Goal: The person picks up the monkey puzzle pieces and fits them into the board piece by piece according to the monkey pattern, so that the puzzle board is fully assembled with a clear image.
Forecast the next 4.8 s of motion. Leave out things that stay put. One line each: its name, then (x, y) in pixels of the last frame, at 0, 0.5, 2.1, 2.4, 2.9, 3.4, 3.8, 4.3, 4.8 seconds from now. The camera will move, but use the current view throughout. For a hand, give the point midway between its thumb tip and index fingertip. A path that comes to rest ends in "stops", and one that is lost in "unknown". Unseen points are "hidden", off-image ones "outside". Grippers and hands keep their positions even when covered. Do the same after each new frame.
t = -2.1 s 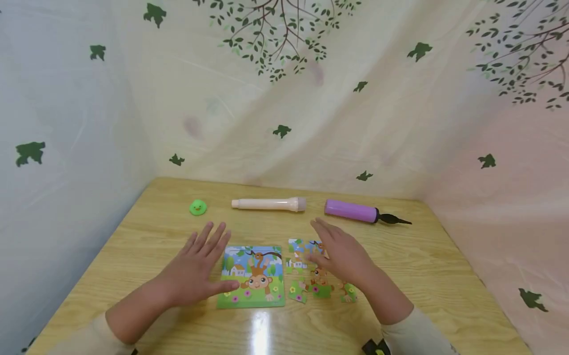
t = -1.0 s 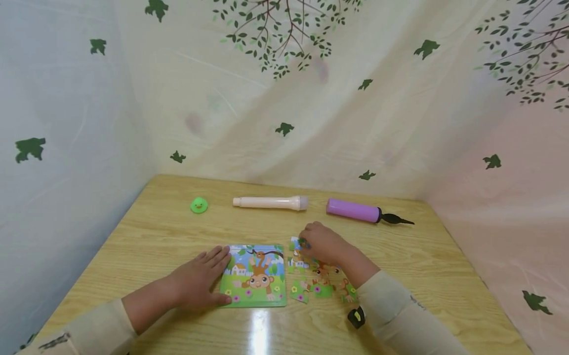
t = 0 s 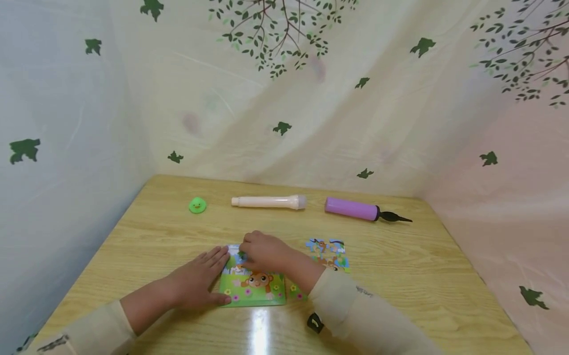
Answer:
puzzle piece with branch and monkey tail: (316, 246) (316, 246) (315, 245) (314, 244) (309, 241) (274, 245) (252, 253) stops
right hand: (243, 259) (241, 258) (313, 241) (315, 245) (310, 244) (276, 246) (255, 255) (250, 256) (250, 256)

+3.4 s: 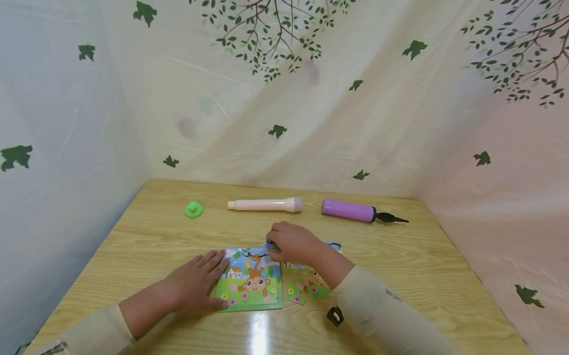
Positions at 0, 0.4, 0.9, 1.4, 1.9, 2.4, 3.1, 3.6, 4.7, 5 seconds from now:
puzzle piece with branch and monkey tail: (270, 248) (248, 256) (246, 257) (247, 257) (252, 257) stops
puzzle corner piece with sky and branch: (335, 247) (335, 247) (335, 247) (335, 247) (335, 247) (335, 247) (332, 245) (318, 238) (266, 256) (264, 256)
right hand: (272, 248) (251, 259) (247, 259) (246, 259) (285, 237) (327, 237) (329, 249) (313, 239) (263, 261) (262, 261)

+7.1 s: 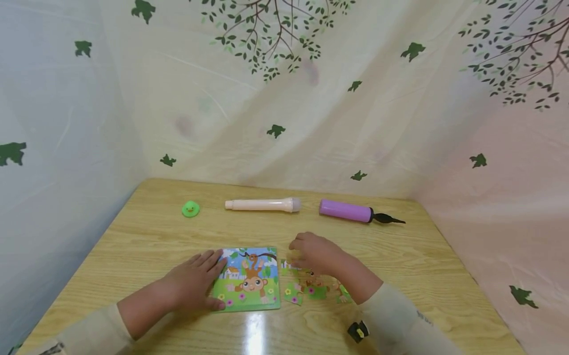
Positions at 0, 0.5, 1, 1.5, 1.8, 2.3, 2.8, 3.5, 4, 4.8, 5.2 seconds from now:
puzzle piece with small house: (288, 264) (289, 263) (283, 258) (239, 271) (229, 274) stops
right hand: (292, 257) (295, 269) (284, 261) (248, 274) (238, 278) (236, 280) (235, 280) (262, 257) (309, 257) (313, 268) (310, 267)

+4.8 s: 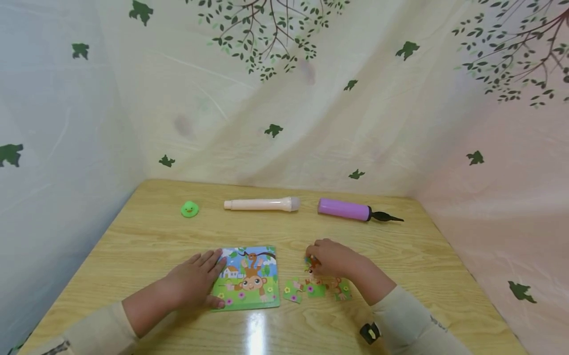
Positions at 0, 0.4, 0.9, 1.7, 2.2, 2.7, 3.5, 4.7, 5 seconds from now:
puzzle piece with monkey face: (312, 265) (308, 264) (284, 262) (245, 275) stops
puzzle piece with monkey eye and tree: (331, 265) (331, 265) (331, 265) (331, 265) (331, 265) (331, 265) (331, 265) (310, 261) (291, 263)
right hand: (311, 266) (308, 266) (285, 261) (247, 277) (245, 278) (248, 276) (315, 253) (311, 262) (290, 263)

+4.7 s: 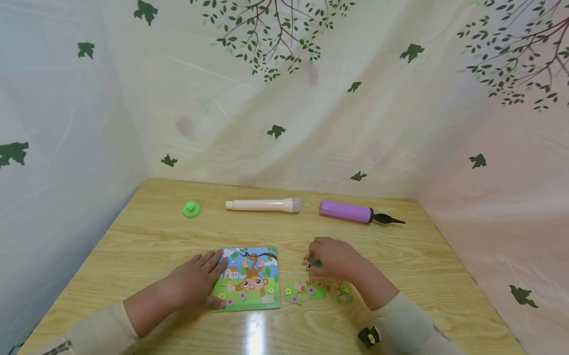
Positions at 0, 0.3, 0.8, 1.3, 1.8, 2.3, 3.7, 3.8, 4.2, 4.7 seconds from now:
puzzle piece with monkey eye and tree: (312, 262) (293, 264) (262, 272) (263, 274) (263, 275) (268, 274) stops
green puzzle corner piece with flowers: (293, 294) (293, 294) (293, 294) (293, 294) (293, 294) (293, 294) (246, 293) (239, 295) (226, 294) (228, 297)
right hand: (313, 263) (292, 264) (266, 277) (259, 276) (262, 278) (288, 280) (254, 295) (248, 296) (236, 298) (237, 299)

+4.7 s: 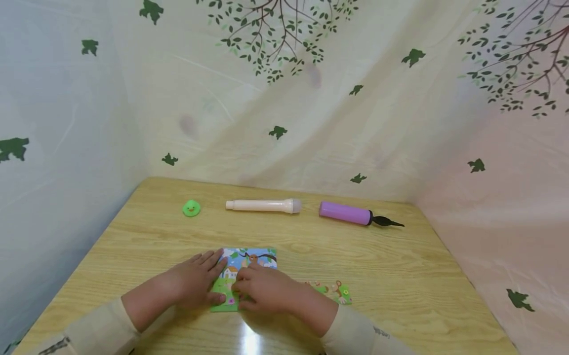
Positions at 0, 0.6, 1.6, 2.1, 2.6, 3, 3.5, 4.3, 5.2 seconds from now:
green puzzle piece with monkey chin: (317, 289) (317, 289) (317, 289) (313, 290) (306, 290) (282, 287) (246, 292) (246, 295) (248, 296)
right hand: (237, 298) (234, 301) (291, 276) (311, 293) (304, 294) (280, 285) (249, 291) (243, 297) (259, 297)

